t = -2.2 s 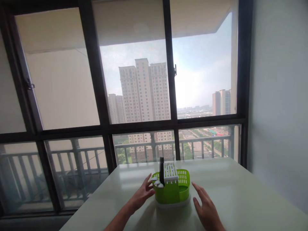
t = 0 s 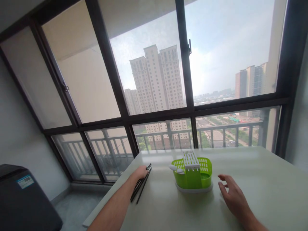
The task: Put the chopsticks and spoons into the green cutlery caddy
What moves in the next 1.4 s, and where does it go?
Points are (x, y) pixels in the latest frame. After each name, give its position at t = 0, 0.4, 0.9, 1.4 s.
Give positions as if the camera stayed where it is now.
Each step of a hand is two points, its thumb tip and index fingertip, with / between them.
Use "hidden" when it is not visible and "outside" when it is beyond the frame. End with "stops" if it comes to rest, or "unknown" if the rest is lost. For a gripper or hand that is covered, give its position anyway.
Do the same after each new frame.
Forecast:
left hand: (153, 169)/(151, 169) (150, 182)/(150, 174) (171, 182)/(167, 163) (183, 174)/(185, 170)

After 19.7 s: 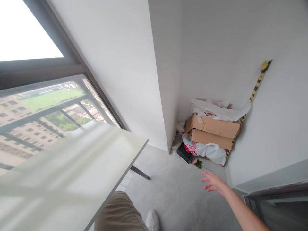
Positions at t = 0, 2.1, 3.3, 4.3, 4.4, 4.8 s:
right hand: (204, 172)/(201, 172) (201, 170)/(194, 166) (109, 136)/(94, 132) unknown

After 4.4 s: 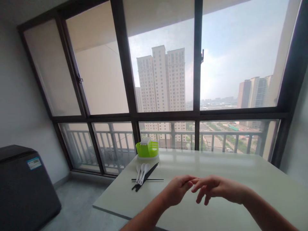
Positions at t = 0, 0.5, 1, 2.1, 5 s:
green cutlery caddy: (148, 151) (148, 151) (147, 150) (197, 164) (149, 152)
left hand: (189, 180)/(193, 181) (201, 196)/(198, 195) (151, 144)/(147, 139) (199, 160)/(198, 150) (187, 186)/(189, 179)
right hand: (210, 193)/(196, 187) (193, 189)/(189, 191) (238, 172)/(237, 175) (223, 177)/(221, 166) (205, 189)/(201, 185)

